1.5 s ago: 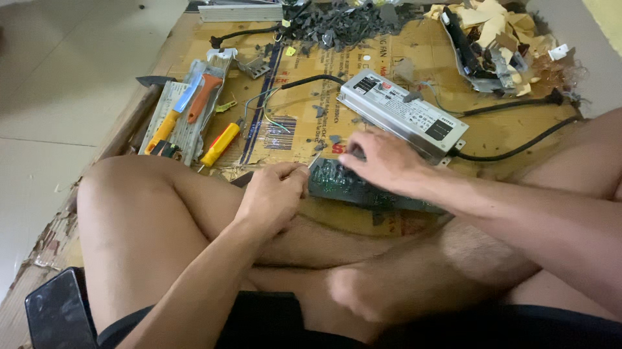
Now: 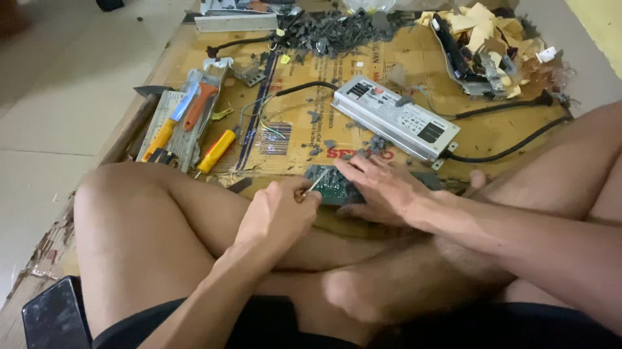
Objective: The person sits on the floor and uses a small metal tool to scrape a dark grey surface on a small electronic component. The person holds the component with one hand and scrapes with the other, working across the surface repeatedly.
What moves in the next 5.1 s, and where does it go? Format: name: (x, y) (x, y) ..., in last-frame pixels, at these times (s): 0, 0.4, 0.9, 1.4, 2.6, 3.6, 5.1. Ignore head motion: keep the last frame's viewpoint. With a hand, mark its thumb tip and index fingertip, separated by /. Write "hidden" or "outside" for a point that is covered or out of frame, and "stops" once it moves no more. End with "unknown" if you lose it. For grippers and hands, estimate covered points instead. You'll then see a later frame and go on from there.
small metal screwdriver: (310, 187) (310, 189) (317, 191) (322, 191) (316, 176) (297, 171) (291, 149)
green circuit board coated in dark grey compound: (371, 186) (367, 181) (370, 180) (369, 180) (374, 183) (363, 177) (359, 172)
left hand: (313, 197)/(318, 192) (313, 198)/(315, 194) (317, 195)/(321, 198) (317, 196)/(327, 195) (313, 188)/(317, 179) (288, 181)/(301, 170) (286, 159)/(289, 162)
right hand: (344, 206)/(334, 161) (358, 185)/(345, 156) (374, 186)/(350, 158) (381, 181)/(348, 157) (416, 205)/(422, 232) (339, 101)/(341, 111) (338, 197)/(352, 155)

